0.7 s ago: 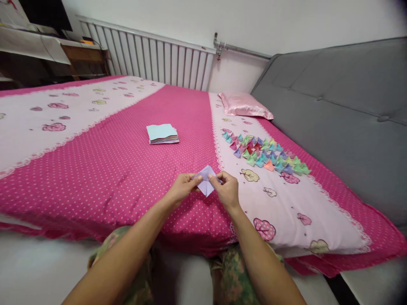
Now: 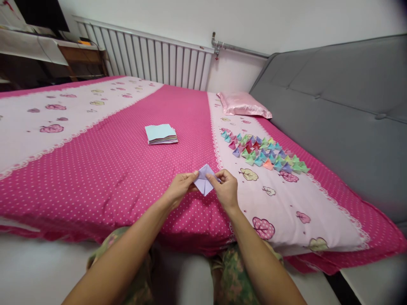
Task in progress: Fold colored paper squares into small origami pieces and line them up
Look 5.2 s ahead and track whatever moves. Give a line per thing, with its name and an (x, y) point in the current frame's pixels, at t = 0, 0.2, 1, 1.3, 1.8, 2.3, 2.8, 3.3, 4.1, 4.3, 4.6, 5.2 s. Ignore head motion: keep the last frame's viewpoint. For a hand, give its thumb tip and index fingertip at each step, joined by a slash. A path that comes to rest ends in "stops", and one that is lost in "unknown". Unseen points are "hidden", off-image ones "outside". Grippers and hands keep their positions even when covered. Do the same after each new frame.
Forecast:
folded lavender paper: (205, 180) (205, 181) (207, 177) (202, 182) (199, 180) (199, 180) (201, 189) (201, 192) (214, 180) (213, 186) (208, 176) (203, 172)
left hand: (199, 172)/(204, 181) (203, 176)/(205, 179) (192, 164)/(201, 172) (203, 179)/(203, 179) (197, 171)/(199, 177) (197, 171)/(198, 178) (204, 179)/(202, 185) (205, 181)/(201, 188) (194, 169)/(211, 172) (195, 168)/(210, 177) (194, 168)/(203, 172) (190, 164)/(200, 168)
right hand: (209, 174)/(214, 180) (208, 175)/(216, 177) (214, 171)/(218, 169) (209, 175)/(212, 171) (209, 175)/(211, 170) (214, 170)/(211, 169) (203, 183)/(203, 179) (202, 185)/(203, 182) (220, 174)/(219, 172) (214, 179)/(217, 174) (217, 175)/(220, 160) (213, 179)/(212, 165)

